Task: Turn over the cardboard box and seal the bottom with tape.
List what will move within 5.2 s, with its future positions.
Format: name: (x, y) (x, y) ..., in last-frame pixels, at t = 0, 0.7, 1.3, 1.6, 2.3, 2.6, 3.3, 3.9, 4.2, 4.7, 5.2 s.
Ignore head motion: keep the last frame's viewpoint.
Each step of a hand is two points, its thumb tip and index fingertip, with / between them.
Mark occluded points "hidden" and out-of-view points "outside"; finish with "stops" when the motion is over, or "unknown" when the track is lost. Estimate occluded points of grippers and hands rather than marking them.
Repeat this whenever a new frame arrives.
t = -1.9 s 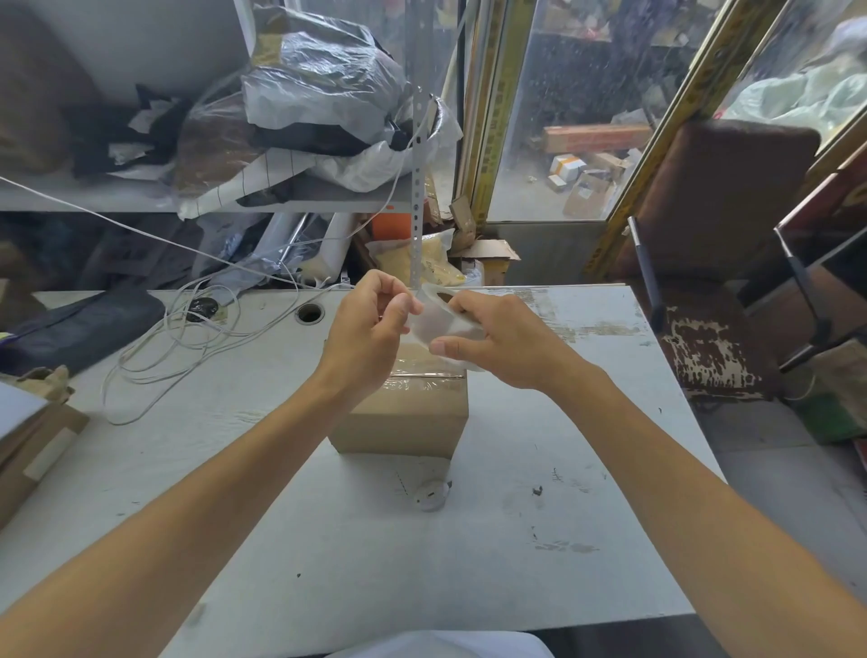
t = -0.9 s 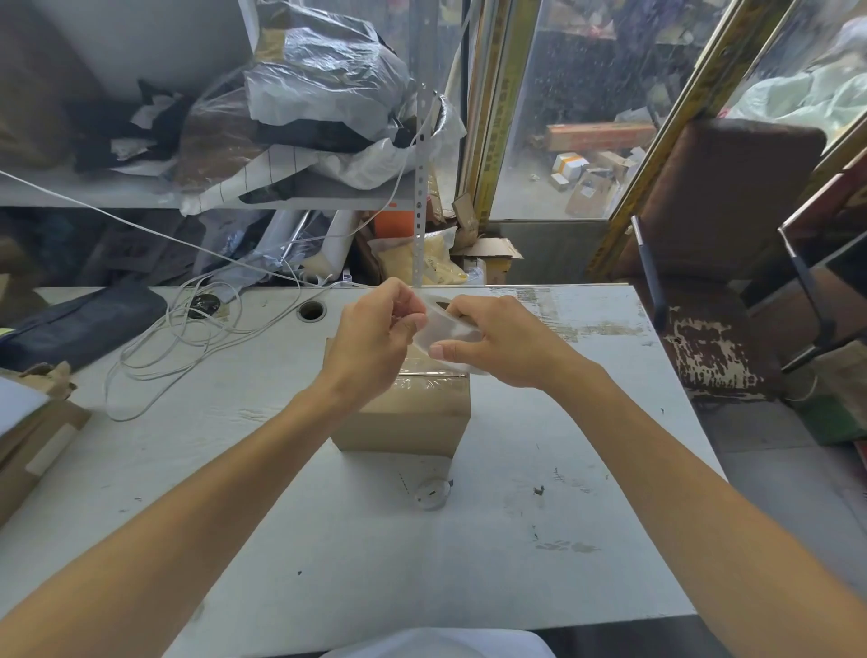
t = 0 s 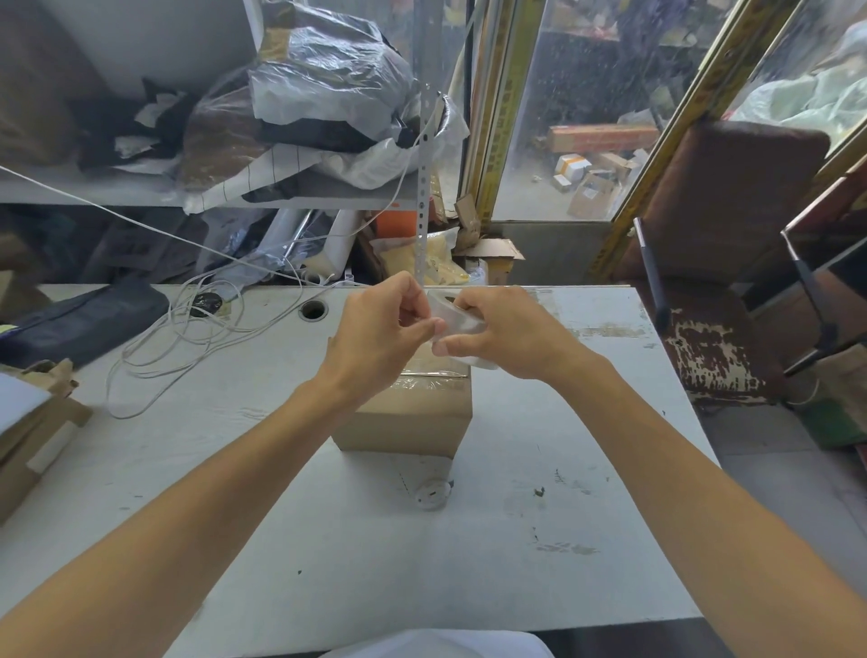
roll of clear tape: (458, 326) (460, 326) (457, 321) (458, 319) (452, 327) (460, 325) (461, 333) (481, 330) (483, 330) (436, 344) (428, 376)
left hand: (442, 323)/(424, 316) (416, 321)/(403, 317) (422, 334)/(395, 312) (422, 323)/(398, 313) (421, 337)/(408, 310) (404, 328)/(423, 314) (402, 316)/(406, 315) (389, 316)/(389, 311) (382, 327)/(393, 272) (331, 344)/(343, 323) (310, 370)/(323, 347)
right hand: (426, 346)/(460, 333) (446, 343)/(454, 310) (437, 337)/(454, 308) (437, 336)/(456, 306) (430, 346)/(455, 328) (433, 344)/(463, 325) (448, 369)/(459, 321) (464, 360)/(469, 309) (458, 354)/(460, 303) (412, 365)/(415, 312) (402, 397)/(410, 344)

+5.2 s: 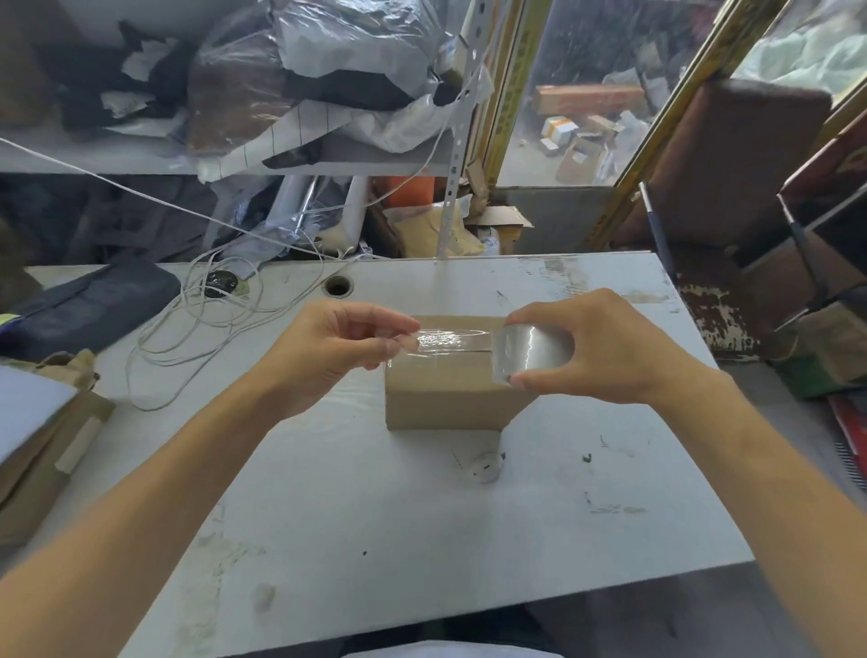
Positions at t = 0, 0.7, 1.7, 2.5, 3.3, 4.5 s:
roll of clear tape: (531, 353) (513, 281) (533, 311) (542, 303) (526, 301) (527, 302)
left hand: (402, 352)/(419, 327) (418, 326)/(412, 308) (445, 333)/(443, 319) (438, 309)/(434, 297) (397, 309)/(401, 303) (411, 317)/(410, 314)
right hand: (510, 376)/(502, 320) (497, 312)/(476, 260) (527, 329)/(500, 303) (526, 321)/(518, 284) (512, 317)/(514, 287) (510, 310)/(514, 292)

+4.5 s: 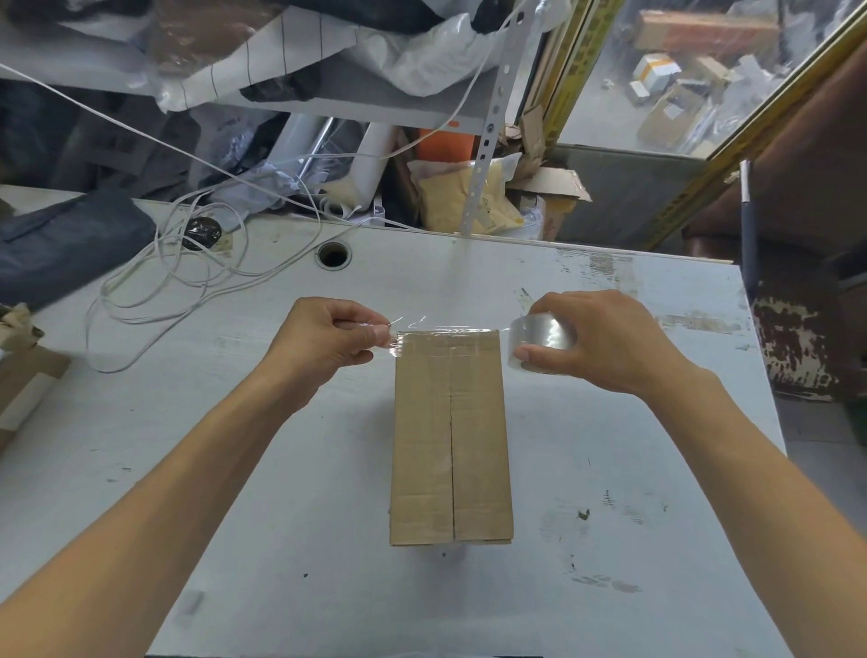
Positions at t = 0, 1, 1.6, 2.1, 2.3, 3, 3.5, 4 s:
left hand: (386, 333)/(386, 328) (395, 341)/(390, 330) (409, 344)/(400, 324) (417, 362)/(429, 349) (381, 354)/(397, 356) (326, 355)/(333, 363) (337, 352)/(331, 352) (356, 346)/(349, 338)
right hand: (515, 348)/(529, 316) (488, 357)/(560, 335) (484, 354)/(554, 332) (486, 354)/(553, 336) (486, 352)/(552, 333) (483, 352)/(553, 334) (482, 353)/(549, 331) (481, 354)/(546, 324)

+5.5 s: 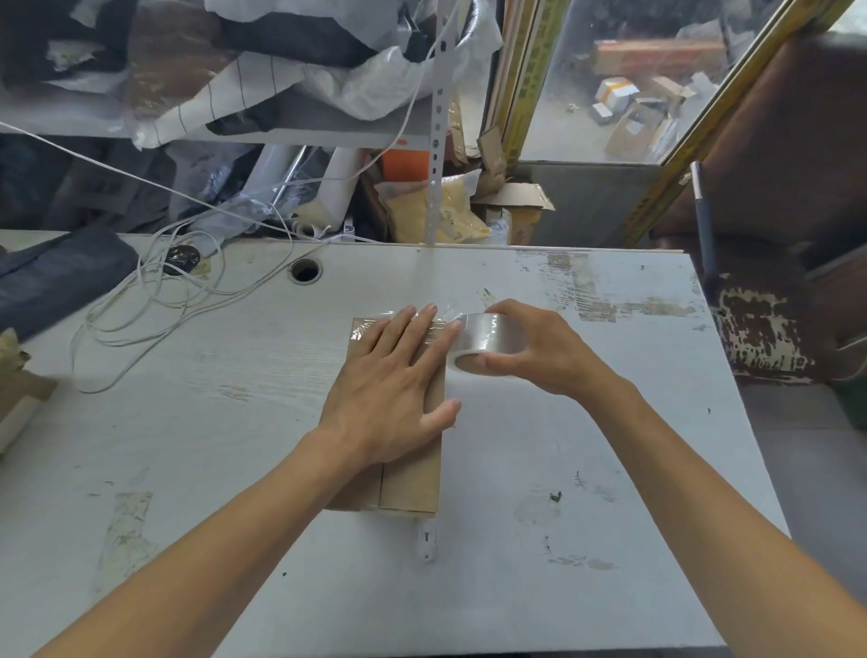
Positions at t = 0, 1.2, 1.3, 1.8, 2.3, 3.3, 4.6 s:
roll of clear tape: (489, 341) (471, 469) stops
small white oval cutter: (427, 541) (427, 541) (427, 539) (506, 437) (502, 338) (488, 317) (472, 327)
left hand: (458, 394)/(453, 314) (461, 392)/(435, 302) stops
right hand: (466, 357)/(482, 319) (410, 540)/(431, 503) (413, 539)/(433, 508) (502, 439)/(496, 422) (497, 329)/(491, 323) (481, 307)/(489, 310) (469, 315)/(479, 321)

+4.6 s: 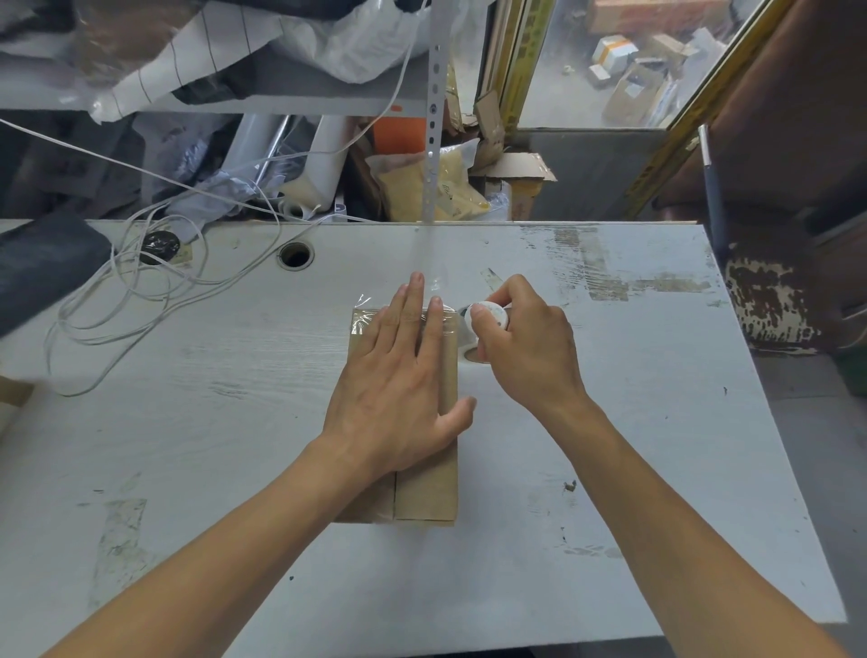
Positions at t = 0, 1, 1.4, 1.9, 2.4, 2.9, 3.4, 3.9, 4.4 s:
brown cardboard box: (401, 421) (398, 418) (399, 420) (403, 425) (402, 415) (401, 434) (398, 485) stops
small white oval cutter: (486, 317) (495, 336) (501, 359) hidden hidden hidden hidden hidden hidden
left hand: (477, 389)/(436, 291) (476, 389)/(432, 288) (477, 389)/(434, 287) (433, 348)/(393, 277) (396, 335)/(389, 267) (397, 349)/(382, 276) (401, 392)/(379, 313) (401, 392)/(373, 306) (343, 359)/(334, 317)
right hand: (480, 303)/(492, 309) (496, 329)/(501, 334) (498, 346)/(503, 342) (429, 330)/(431, 303) (407, 318)/(404, 300) (403, 335)/(402, 316) (406, 380)/(407, 360) (403, 376)/(412, 357) (385, 386)/(406, 340)

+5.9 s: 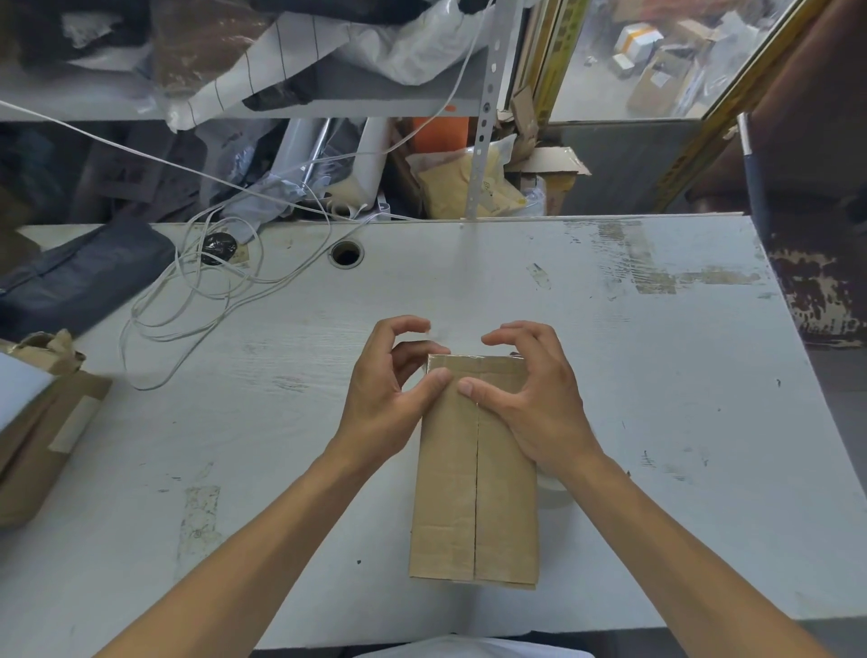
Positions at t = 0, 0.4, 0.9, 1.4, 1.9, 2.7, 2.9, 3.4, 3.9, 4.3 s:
brown cardboard box: (475, 473) (474, 470) (469, 469) (472, 469) (473, 471) (473, 422) (474, 422) (472, 428) (470, 453) (464, 463)
left hand: (445, 373)/(427, 332) (442, 369)/(442, 317) (452, 370)/(423, 320) (442, 375)/(423, 345) (455, 376)/(438, 329) (461, 370)/(435, 326) (462, 367)/(450, 322) (460, 367)/(424, 317) (471, 374)/(423, 328) (455, 387)/(414, 382)
right hand: (459, 384)/(480, 342) (475, 369)/(486, 341) (498, 361)/(521, 333) (513, 359)/(514, 358) (490, 377)/(495, 360) (509, 360)/(510, 355) (502, 365)/(488, 353) (503, 366)/(496, 346) (520, 371)/(483, 353) (468, 378)/(460, 359)

